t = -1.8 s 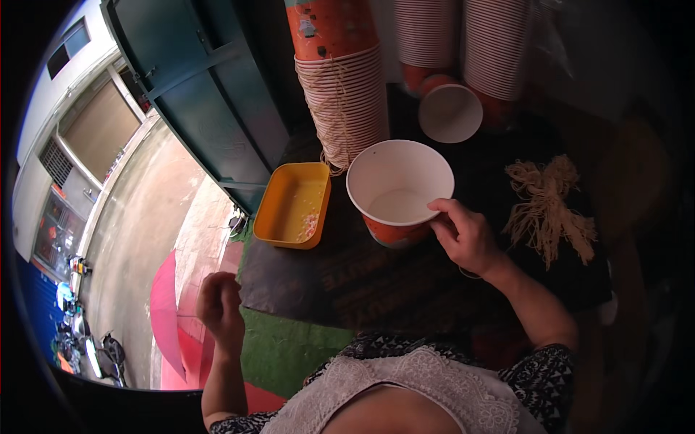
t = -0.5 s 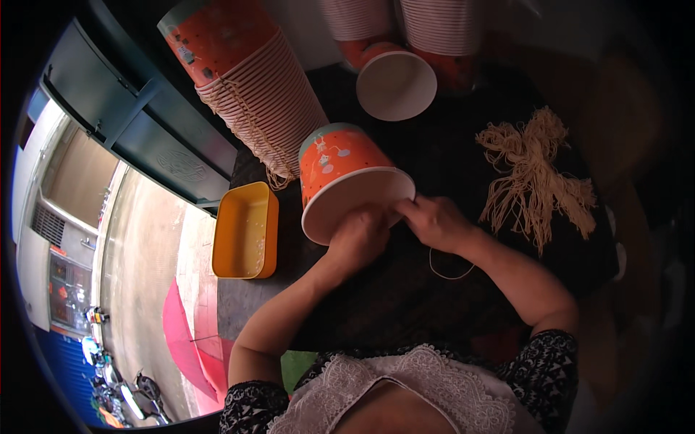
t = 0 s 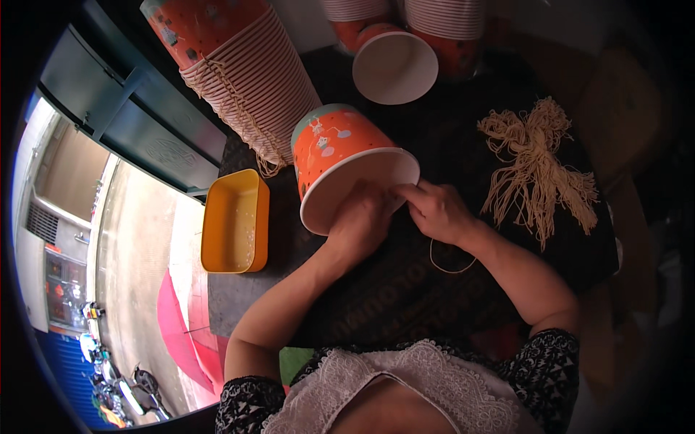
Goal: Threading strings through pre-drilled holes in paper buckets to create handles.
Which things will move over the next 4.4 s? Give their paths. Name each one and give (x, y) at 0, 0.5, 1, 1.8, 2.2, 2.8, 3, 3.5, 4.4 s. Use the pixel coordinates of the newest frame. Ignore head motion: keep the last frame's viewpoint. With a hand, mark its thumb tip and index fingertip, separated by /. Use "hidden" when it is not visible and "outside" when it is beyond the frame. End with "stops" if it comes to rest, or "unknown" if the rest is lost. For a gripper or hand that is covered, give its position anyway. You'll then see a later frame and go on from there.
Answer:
orange paper bucket: (351, 167) (347, 170) (347, 174) (338, 180) (345, 176) (351, 170) (349, 171) (350, 169) (344, 172)
beige string: (446, 271) (451, 266) (450, 268) (447, 266) (450, 266) (402, 252) (385, 247) (402, 263) (400, 261)
right hand: (412, 202)/(396, 188) (407, 194)/(420, 189) (404, 190)/(409, 191) (397, 203)/(407, 208) (400, 213)/(409, 216) (399, 201)/(398, 202) (393, 283)/(404, 274) (412, 199)/(406, 183) (398, 213)/(401, 212)

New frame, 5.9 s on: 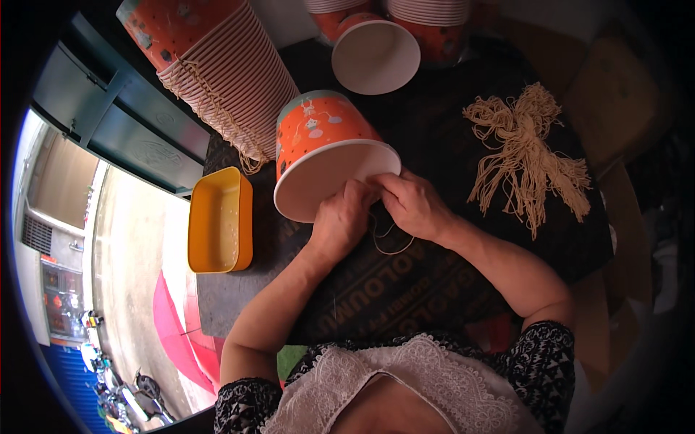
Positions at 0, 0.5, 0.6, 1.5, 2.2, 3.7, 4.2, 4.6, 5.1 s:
orange paper bucket: (333, 155) (334, 153) (333, 153) (322, 155) (328, 151) (319, 149) (330, 157) (337, 157) (338, 156)
beige string: (388, 253) (389, 248) (390, 248) (385, 242) (386, 231) (421, 159) (441, 153) (449, 172) (450, 170)
left hand: (369, 196)/(361, 191) (363, 194)/(360, 189) (361, 194)/(359, 189) (360, 190)/(354, 187) (370, 185)/(370, 188) (358, 181)/(356, 181) (373, 187)/(373, 191) (380, 188)/(379, 192) (376, 179)/(379, 187)
right hand: (383, 187)/(375, 177) (383, 193)/(382, 187) (383, 194)/(382, 189) (391, 211)/(390, 210) (393, 197)/(389, 197) (456, 123)/(456, 127) (398, 191)/(392, 170) (392, 190)/(389, 177) (387, 193)/(388, 186)

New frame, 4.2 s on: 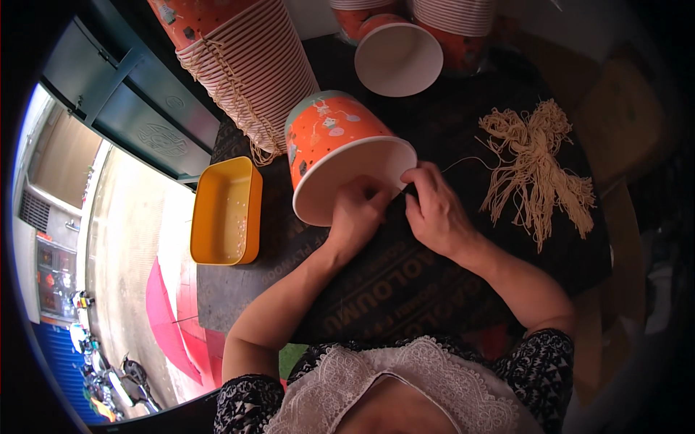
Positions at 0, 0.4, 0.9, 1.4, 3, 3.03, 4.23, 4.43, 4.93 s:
orange paper bucket: (346, 156) (353, 157) (354, 156) (351, 153) (359, 147) (359, 147) (354, 154) (353, 153) (346, 153)
beige string: (457, 162) (463, 181) (465, 179) (464, 180) (461, 182) (461, 182) (466, 179) (465, 179) (461, 182)
left hand: (387, 189)/(386, 194) (394, 191)/(392, 195) (391, 182)/(393, 190) (383, 189)/(394, 188) (387, 203)/(385, 198) (387, 203)/(385, 198) (393, 206)/(392, 197) (389, 202)/(388, 196) (380, 195)/(379, 195)
right hand: (412, 196)/(409, 174) (406, 194)/(404, 181) (400, 197)/(402, 190) (403, 195)/(404, 191) (403, 203)/(403, 200) (403, 204)/(402, 200) (401, 195)/(399, 195) (401, 195)/(400, 194) (412, 204)/(404, 199)

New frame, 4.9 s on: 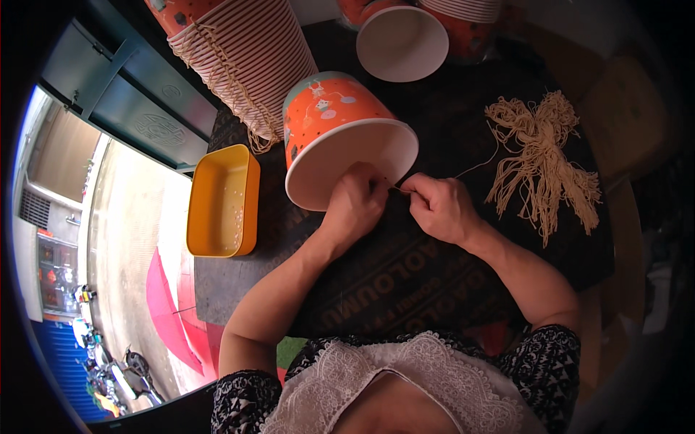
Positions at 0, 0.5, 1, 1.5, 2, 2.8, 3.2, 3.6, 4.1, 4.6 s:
orange paper bucket: (346, 140) (344, 132) (353, 133) (335, 170) (327, 176) (228, 61) (219, 74) (299, 98) (306, 112) (318, 102)
beige string: (466, 171) (463, 171) (472, 168) hidden hidden (358, 170) (368, 184) (390, 195) (382, 198) (397, 217)
left hand: (382, 184)/(381, 184) (370, 178)/(368, 181) (375, 183)/(371, 184) (380, 274)/(363, 256) (314, 185)/(272, 158) (267, 114)/(291, 90) (242, 132)/(264, 111) (292, 145)/(316, 138) (313, 161)/(337, 156) (334, 152)/(367, 160)
right hand: (415, 193)/(407, 188) (412, 197)/(404, 198) (401, 170)/(415, 180) (390, 139)/(401, 142) (358, 149)/(362, 147) (394, 195)/(390, 208) (460, 149)/(455, 166) (490, 130)/(481, 160) (439, 149)/(429, 136) (433, 166)/(427, 170)

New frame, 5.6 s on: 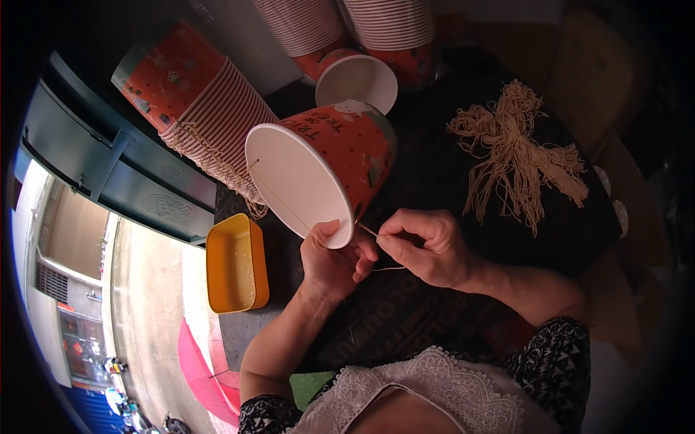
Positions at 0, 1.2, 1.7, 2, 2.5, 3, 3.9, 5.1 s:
orange paper bucket: (320, 171) (322, 172) (322, 179) (346, 177) (353, 180) (331, 212) (328, 216) (336, 206)
beige string: (386, 269) (387, 265) (384, 255) (391, 251) (373, 230) (373, 255) (390, 280) (396, 253)
left hand: (329, 219)/(362, 238) (332, 220)/(366, 227) (327, 219)/(357, 218) (339, 214)/(364, 219) (394, 243)/(404, 258) (376, 237)/(374, 228) (373, 239)/(368, 233) (380, 232)/(379, 228)
right hand: (382, 242)/(383, 247) (383, 237)/(383, 242) (387, 221)/(393, 231) (391, 208)/(398, 229) (395, 208)/(401, 223) (383, 228)/(389, 243) (385, 228)/(395, 236) (394, 242)/(400, 247)

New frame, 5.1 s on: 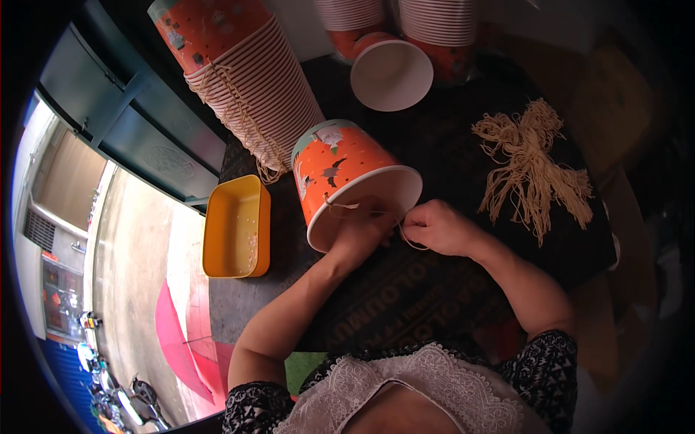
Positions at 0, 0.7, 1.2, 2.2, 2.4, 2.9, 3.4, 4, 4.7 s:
beige string: (406, 240) (387, 232) (354, 274) (362, 262) (364, 261) (359, 266) (372, 269) stops
right hand: (406, 229)/(410, 235) (396, 229)/(390, 233) (399, 235)/(415, 240) (408, 215)/(408, 210) (406, 217)/(409, 214) (405, 218)/(405, 213) (408, 213)/(403, 206) (407, 212)/(398, 201) (408, 218)/(396, 203)

